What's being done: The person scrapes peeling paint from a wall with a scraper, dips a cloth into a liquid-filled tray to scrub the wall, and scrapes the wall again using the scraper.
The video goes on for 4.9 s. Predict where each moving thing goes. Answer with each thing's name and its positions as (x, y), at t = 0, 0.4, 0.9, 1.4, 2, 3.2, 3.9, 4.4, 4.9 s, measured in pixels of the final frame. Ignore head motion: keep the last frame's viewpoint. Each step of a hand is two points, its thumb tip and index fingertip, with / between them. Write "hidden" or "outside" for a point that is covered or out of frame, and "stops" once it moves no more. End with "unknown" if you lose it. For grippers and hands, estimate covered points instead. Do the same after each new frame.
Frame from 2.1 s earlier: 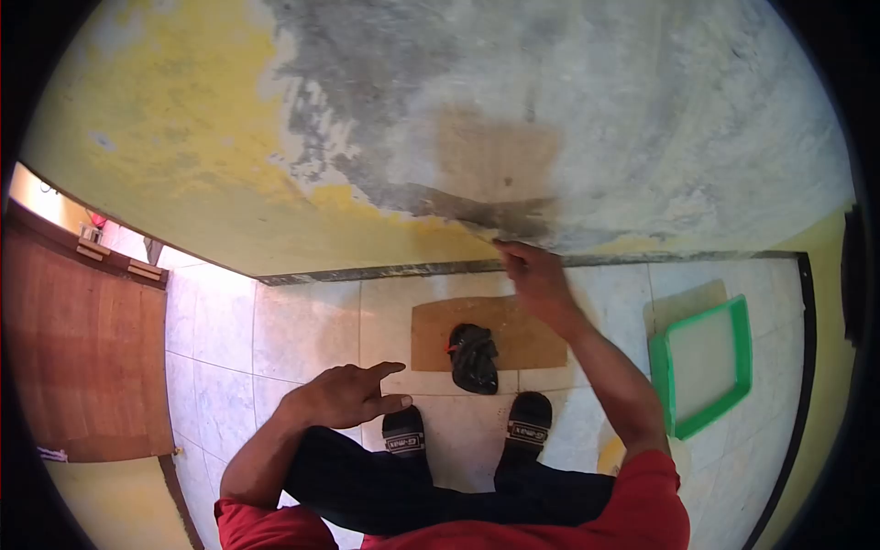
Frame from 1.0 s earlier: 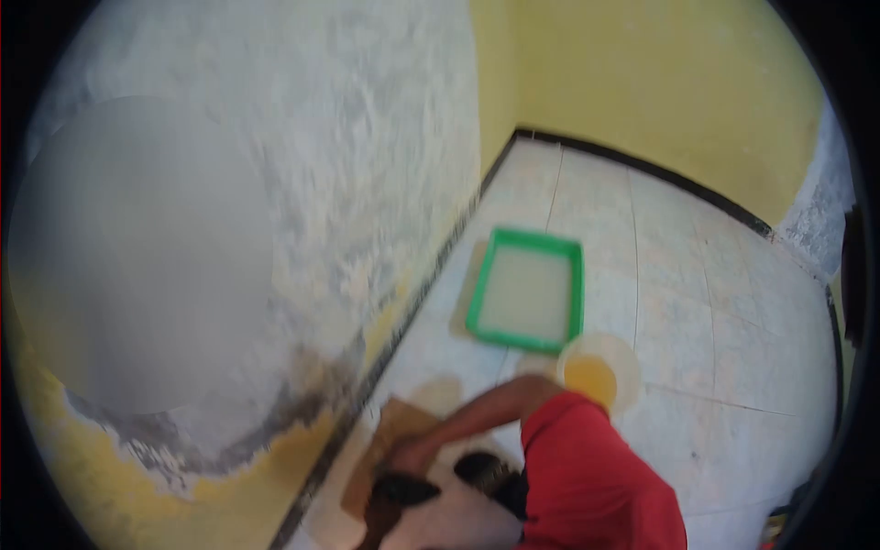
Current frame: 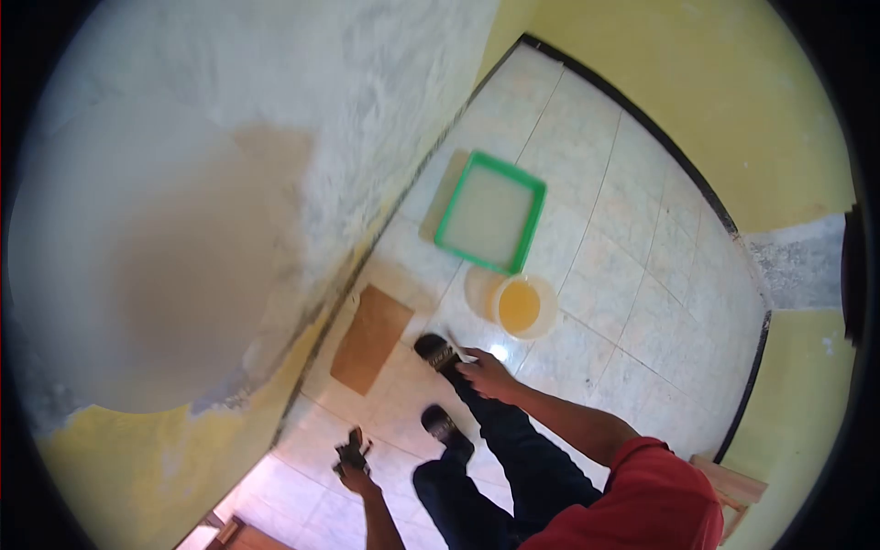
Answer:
wooden-handled metal scraper: (461, 351) (629, 399) (758, 337) (788, 223) hidden hidden outside (663, 4) outside
dark cloth with orange trim: (353, 454) (409, 486) (709, 336) (782, 208) (751, 88) outside hidden hidden hidden
left hand: (341, 461)/(341, 454) (393, 499)/(389, 494) (709, 325)/(705, 309) (787, 184)/(778, 186) (749, 69)/(744, 73) unknown
right hand: (459, 366)/(459, 355) (626, 411)/(619, 420) (759, 340)/(752, 346) (790, 225)/(780, 226) (748, 162)/(741, 162) (655, 5)/(654, 15) outside (664, 4)/(663, 11) outside

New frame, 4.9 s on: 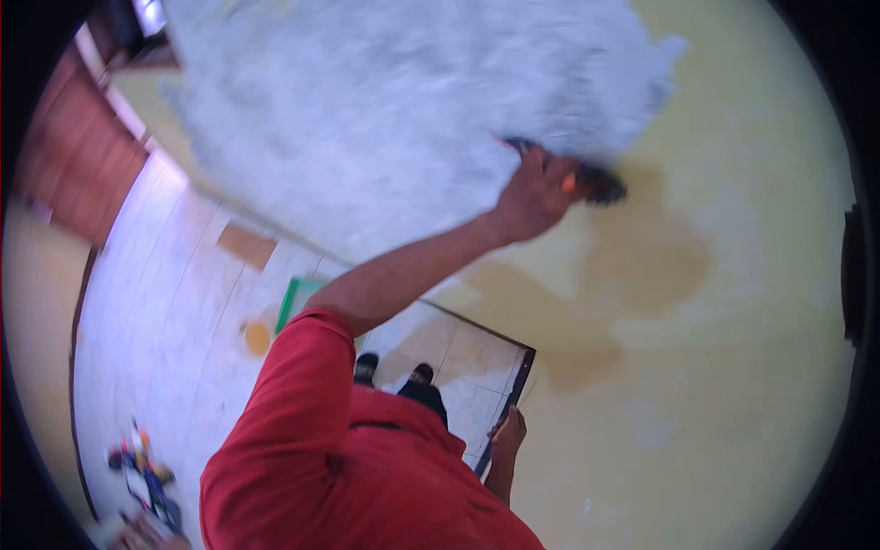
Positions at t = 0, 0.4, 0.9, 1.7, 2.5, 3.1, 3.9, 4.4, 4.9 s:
wooden-handled metal scraper: (500, 419) (446, 358) (367, 315) (381, 332) stops
dark cloth with orange trim: (577, 175) (380, 337) (339, 339) (361, 301) (344, 314) (330, 334) (330, 328) (324, 333) (405, 309)
left hand: (567, 194)/(586, 188) (375, 328)/(375, 327) (329, 336)/(330, 333) (355, 289)/(358, 284) (339, 317)/(337, 298) (279, 314)/(274, 292) (279, 341)/(274, 319) (283, 335)/(281, 315) (300, 322)/(296, 301)
right hand: (514, 409)/(506, 411) (446, 366)/(446, 358) (360, 324)/(370, 322) (384, 337)/(387, 332) (340, 319)/(338, 312) (323, 335)/(324, 328) (323, 320)/(324, 320) (315, 321)/(313, 324) (414, 307)/(409, 303)

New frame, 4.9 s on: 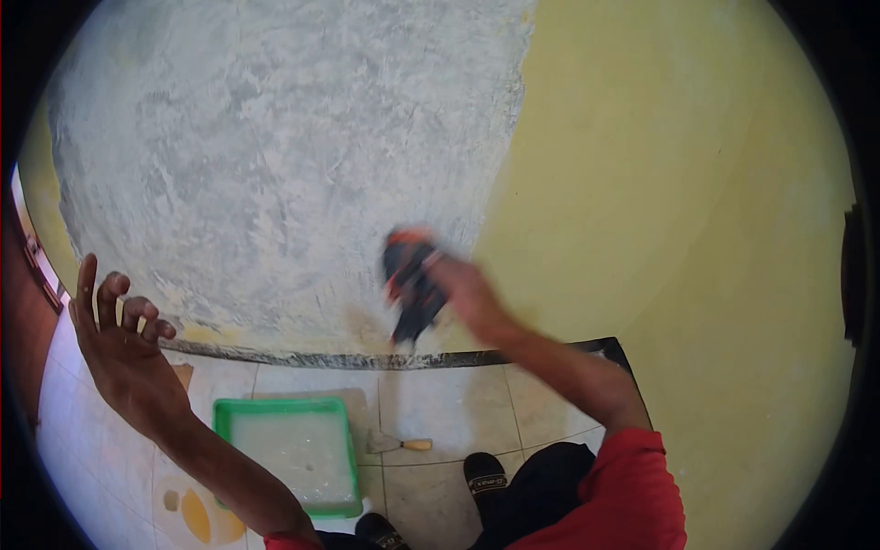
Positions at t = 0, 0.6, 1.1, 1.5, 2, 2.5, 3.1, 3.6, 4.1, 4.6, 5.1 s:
dark cloth with orange trim: (413, 282) (501, 159) (521, 165) (480, 221) (482, 319) (535, 94) outside (455, 299) (479, 304) (463, 331) (565, 179)
left hand: (86, 315)/(92, 259) (211, 237)/(211, 212) (246, 230)/(242, 206) (278, 231)/(270, 213) (315, 236)/(296, 220) (308, 227)/(291, 212) (273, 242)/(257, 224) (316, 242)/(294, 224) (350, 255)/(319, 235) (352, 259)/(321, 244) (366, 263)/(341, 245)
right hand: (430, 256)/(412, 264) (484, 179)/(491, 154) (528, 161)/(535, 151) (464, 245)/(461, 238) (472, 322)/(467, 314) (542, 66)/(550, 53) outside (456, 317)/(440, 306) (476, 306)/(464, 298) (466, 345)/(459, 336) (571, 179)/(580, 165)

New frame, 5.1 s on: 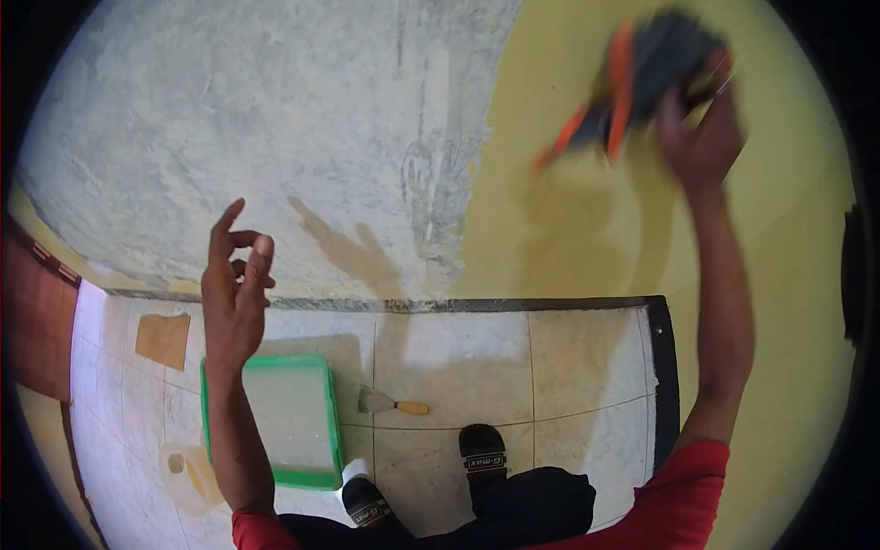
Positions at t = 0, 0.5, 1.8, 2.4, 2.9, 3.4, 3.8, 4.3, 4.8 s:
wooden-handled metal scraper: (393, 404) (393, 404) (393, 404) (393, 404) (393, 404) (393, 404) (397, 395) (416, 361) (404, 316)
dark cloth with orange trim: (649, 76) (466, 220) hidden (445, 300) (486, 297) (387, 444) (394, 433) stops
left hand: (260, 237)/(240, 202) (211, 236)/(196, 193) (190, 231)/(183, 195) (171, 267)/(166, 236) (93, 310)/(139, 261) (61, 368)/(65, 298) (68, 330)/(93, 286) (157, 260)/(189, 236) (437, 347)/(392, 320)
right hand: (658, 78)/(677, 57) (461, 250)/(450, 238) unknown

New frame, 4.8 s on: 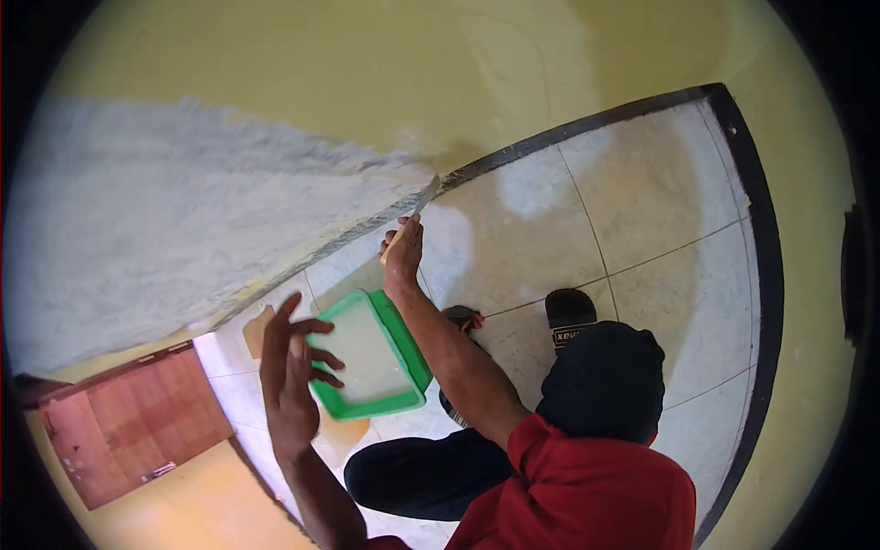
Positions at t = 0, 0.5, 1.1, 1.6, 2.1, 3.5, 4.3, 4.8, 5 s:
wooden-handled metal scraper: (411, 216) (399, 213) (408, 206) (423, 202) (406, 212) (427, 189) (406, 200) stops
left hand: (297, 336)/(295, 297) (387, 331)/(355, 277) (347, 299)/(340, 290) (371, 282)/(361, 273) (367, 277)/(357, 269) (359, 289)/(349, 275) (353, 287)/(343, 275) (354, 275)/(344, 262) (352, 283)/(338, 272)
right hand: (418, 217)/(401, 222) (406, 207)/(386, 214) (412, 199)/(390, 216) (429, 196)/(410, 214) (411, 207)/(392, 227) (421, 190)/(431, 176) (400, 203)/(413, 187) stops

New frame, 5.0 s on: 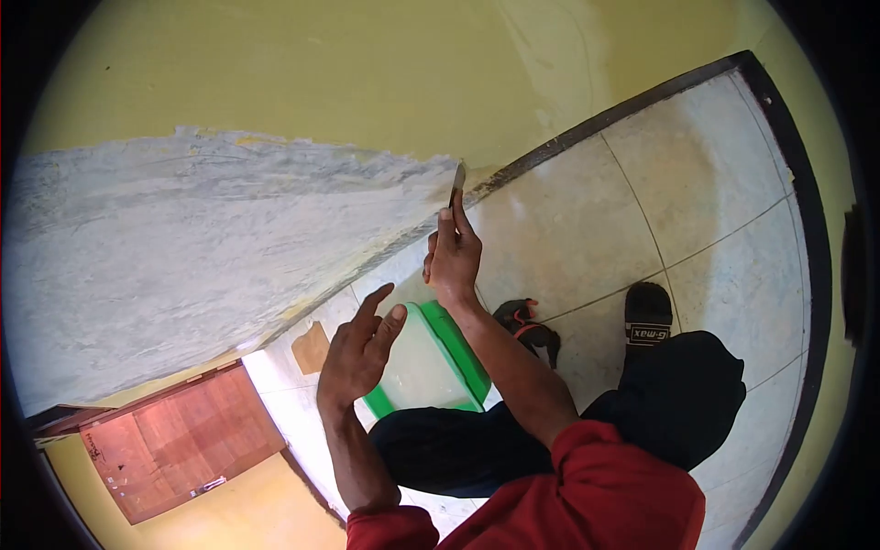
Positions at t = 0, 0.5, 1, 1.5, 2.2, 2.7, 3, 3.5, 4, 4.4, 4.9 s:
wooden-handled metal scraper: (454, 202) (443, 212) (431, 219) (470, 208) (443, 211) (444, 205) (445, 209) (530, 225) (455, 258) (353, 299) (453, 268)
left hand: (403, 307)/(387, 293) (400, 313)/(385, 297) (393, 323)/(381, 304) (470, 240)/(478, 257) (440, 227)/(442, 232) (449, 222)/(441, 230) (446, 220)/(443, 234) (517, 221)/(542, 211) (474, 228)/(481, 214) (433, 243)/(479, 236) (462, 262)/(486, 239)
right hand: (444, 211)/(452, 193) (437, 217)/(447, 197) (423, 229)/(433, 208) (471, 222)/(464, 226) (522, 454)/(535, 406) (529, 477)/(526, 415) (540, 479)/(533, 416) (503, 423)/(476, 370) (425, 294)/(406, 270) (352, 304)/(340, 271) (435, 325)/(437, 300)

